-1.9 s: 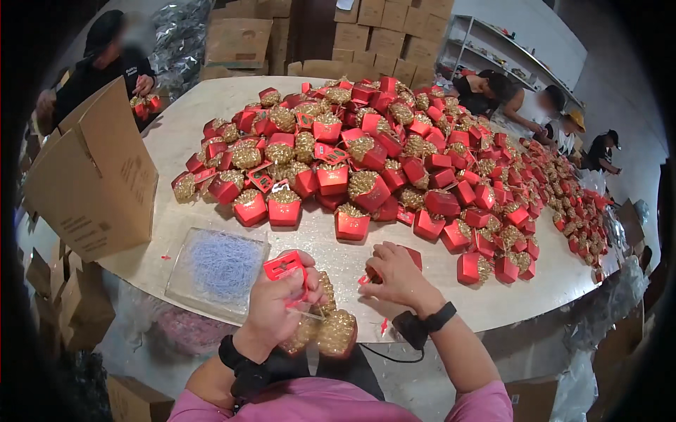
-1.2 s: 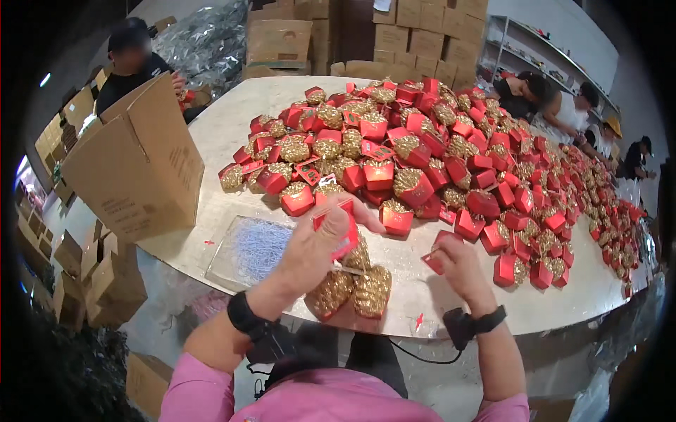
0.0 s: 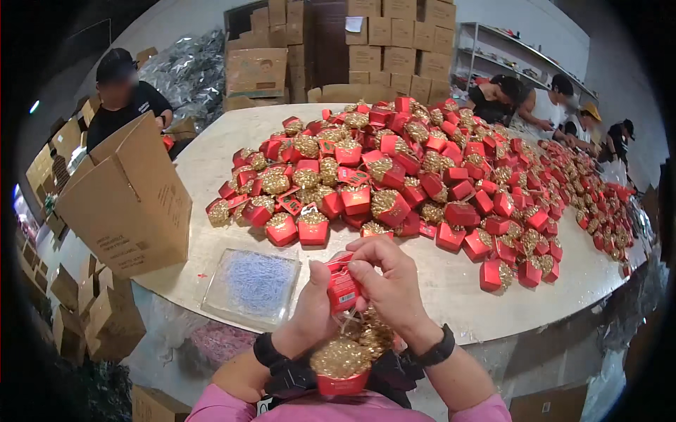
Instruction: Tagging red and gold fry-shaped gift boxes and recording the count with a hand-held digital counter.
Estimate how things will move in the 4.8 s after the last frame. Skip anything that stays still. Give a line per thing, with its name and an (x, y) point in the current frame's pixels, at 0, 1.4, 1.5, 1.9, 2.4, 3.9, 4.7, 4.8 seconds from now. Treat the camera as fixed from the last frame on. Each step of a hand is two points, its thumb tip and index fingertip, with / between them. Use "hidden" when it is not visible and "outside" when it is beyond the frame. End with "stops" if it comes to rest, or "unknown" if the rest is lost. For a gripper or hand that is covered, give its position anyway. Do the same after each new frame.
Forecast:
bunch of red and gold fry-shaped boxes with tags: (351, 340) (358, 341) (359, 340) (360, 342) (367, 343) (358, 332) (357, 340) (360, 343)
red and gold fry-shaped box with tag: hidden (432, 281) (432, 281) (432, 282) (419, 309) (385, 296) (397, 305) (395, 306)
left hand: (315, 260)/(364, 268) (354, 296)/(363, 291) (354, 295)/(363, 291) (355, 299)/(364, 292) (385, 294)/(392, 286) (389, 326)/(397, 312) (386, 319)/(390, 301) (386, 318)/(388, 302)
right hand: (355, 266)/(355, 264) (473, 310)/(474, 301) (462, 316)/(465, 309) (448, 309)/(461, 306) (447, 301)/(447, 294) (411, 295)/(406, 292) stops

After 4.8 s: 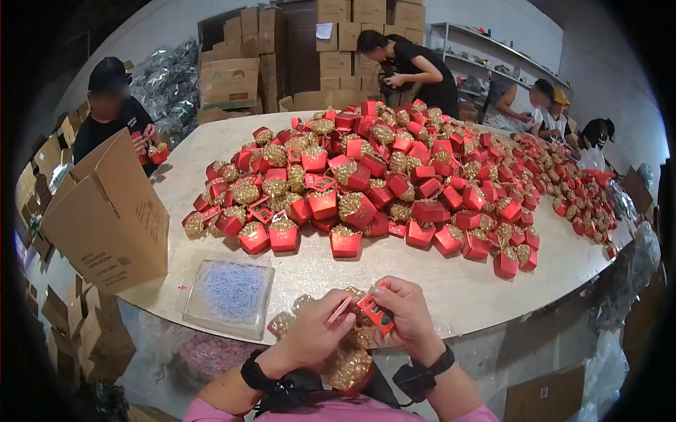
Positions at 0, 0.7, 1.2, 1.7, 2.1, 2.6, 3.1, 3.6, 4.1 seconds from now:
bunch of red and gold fry-shaped boxes with tags: (330, 343) (323, 350) (326, 350) (326, 342) (321, 338) (317, 333) (328, 333) (326, 347) (329, 357)
red and gold fry-shaped box with tag: (357, 304) (359, 323) (358, 299) (364, 310) (360, 308) (356, 308) (374, 407) (353, 382) (352, 386)
left hand: (353, 317)/(354, 302) (349, 302)/(348, 307) (350, 301)/(350, 300) (359, 304)/(354, 299) (342, 305)/(339, 298) (321, 280)/(328, 280) (302, 266)/(344, 272) (307, 285)/(352, 283) (332, 299)/(341, 282)
right hand: (373, 288)/(370, 295) (368, 297)/(357, 295) (381, 311)/(389, 317) (379, 298)/(379, 307) (401, 271)/(398, 284) (392, 261)/(394, 267) (416, 319)/(417, 309) (340, 290)/(343, 281) (328, 321)/(312, 271)

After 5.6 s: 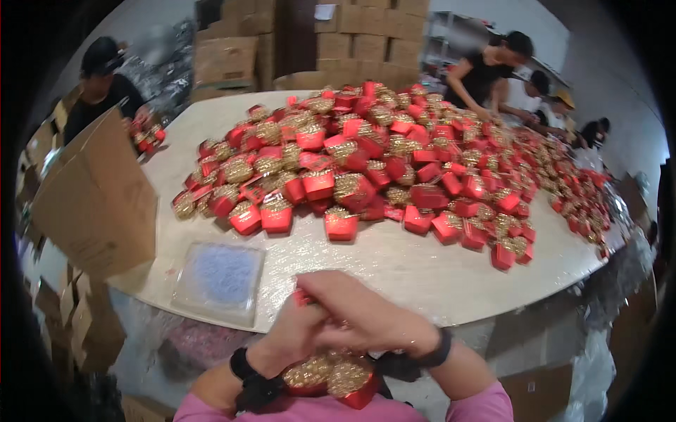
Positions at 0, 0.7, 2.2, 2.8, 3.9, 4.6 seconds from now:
bunch of red and gold fry-shaped boxes with tags: (327, 364) (317, 361) (285, 353) (280, 351) (288, 345) (343, 342)
thin plastic loop fastener: hidden hidden (243, 274) (239, 245) (223, 205) (415, 275)
left hand: (332, 302)/(338, 292) (339, 328)/(343, 325) (297, 338)/(317, 322) (290, 329)/(311, 326) (294, 322)/(312, 317) (346, 292)/(357, 295)
right hand: (321, 331)/(301, 280) (325, 315)/(323, 301) (244, 270)/(247, 263) (239, 243)/(244, 245) (224, 184)/(229, 189) (423, 269)/(429, 276)

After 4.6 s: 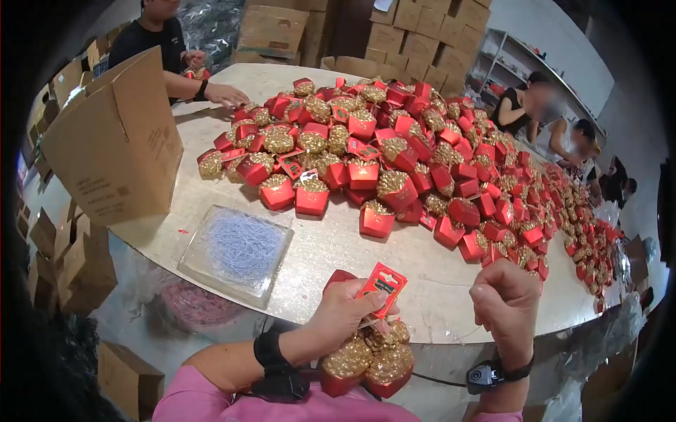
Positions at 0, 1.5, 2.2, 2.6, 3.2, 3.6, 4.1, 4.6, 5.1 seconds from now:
bunch of red and gold fry-shaped boxes with tags: (368, 343) (372, 345) (370, 346) (370, 346) (369, 346) (358, 345) (346, 350) (348, 357) (349, 343)
thin plastic loop fastener: (465, 291) (422, 298) (413, 289) (407, 291) (397, 291) (403, 293) (358, 294) (359, 297) (377, 296)
left hand: (383, 293)/(391, 297) (392, 301)/(381, 265) (393, 300)/(383, 265) (393, 301)/(384, 264) (394, 302)/(391, 270) (378, 298)/(387, 291) (332, 291)/(344, 281) (340, 289)/(353, 277) (339, 285)/(347, 267)
right hand: (474, 288)/(477, 295) (429, 299)/(435, 300) (418, 286)/(422, 289) (412, 292)/(413, 294) (402, 292)/(411, 289) (413, 281)/(418, 274) (376, 286)/(362, 282) (361, 308)/(355, 302) (397, 302)/(393, 294)

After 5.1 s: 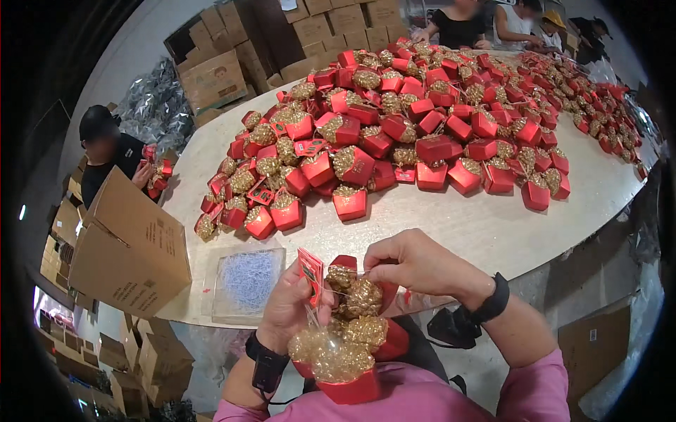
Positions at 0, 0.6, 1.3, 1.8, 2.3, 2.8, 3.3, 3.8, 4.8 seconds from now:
bunch of red and gold fry-shaped boxes with tags: (343, 332) (346, 329) (346, 321) (346, 321) (344, 321) (346, 325) (345, 323) (346, 321) (345, 316)
thin plastic loop fastener: (354, 279) (352, 286) (362, 272) (365, 268) (363, 268) (354, 277) (356, 272) (365, 271) (371, 265)
left hand: (306, 283)/(317, 263) (318, 270)/(332, 254) (310, 264)/(322, 245) (308, 262)/(320, 244) (303, 261)/(315, 242) (310, 263)/(323, 244) (307, 261)/(319, 241) (307, 259)/(319, 240) (311, 255)/(324, 238)
right hand: (376, 277)/(372, 270) (379, 308)/(366, 307) (396, 288)/(386, 290) (400, 279)/(391, 282) (398, 276)/(397, 278) (381, 286)/(366, 287) (387, 296)/(386, 299) (394, 284)/(393, 289) (403, 275)/(406, 278)

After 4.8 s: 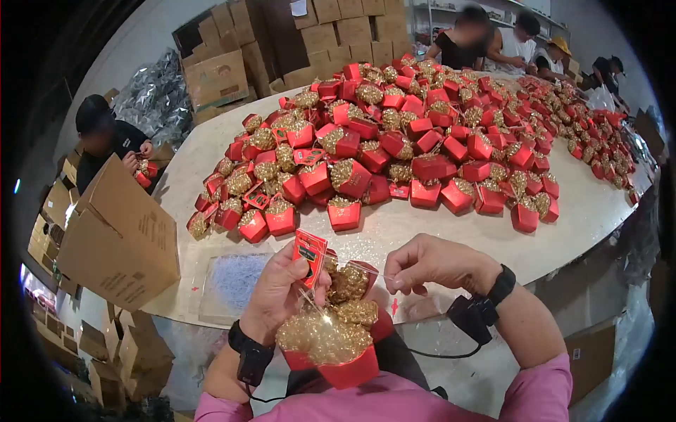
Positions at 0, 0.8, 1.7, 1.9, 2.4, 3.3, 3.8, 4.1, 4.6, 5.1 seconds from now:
bunch of red and gold fry-shaped boxes with tags: (334, 322) (328, 273) (349, 270) (344, 274) (340, 277) (336, 283) (344, 276) (321, 263) (314, 253) (203, 162)
thin plastic loop fastener: (361, 274) (322, 167) (339, 207) (326, 209) (326, 209) (322, 210) (337, 207) (319, 174) (290, 154) (169, 118)
left hand: (304, 261)/(317, 246) (323, 226)/(325, 213) (330, 202)/(332, 203) (331, 207)/(328, 213) (324, 202)/(320, 206) (318, 199)/(314, 201) (325, 202)/(327, 211) (320, 171)/(326, 181) (305, 103)/(309, 114) (161, 101)/(165, 108)
right hand: (392, 285)/(394, 289) (337, 114)/(343, 123) (350, 208)/(353, 205) (338, 200)/(339, 194) (329, 220)/(333, 219) (338, 210)/(327, 208) (345, 202)/(347, 200) (322, 149)/(325, 154) (364, 67)/(361, 77) (395, 175)/(397, 184)

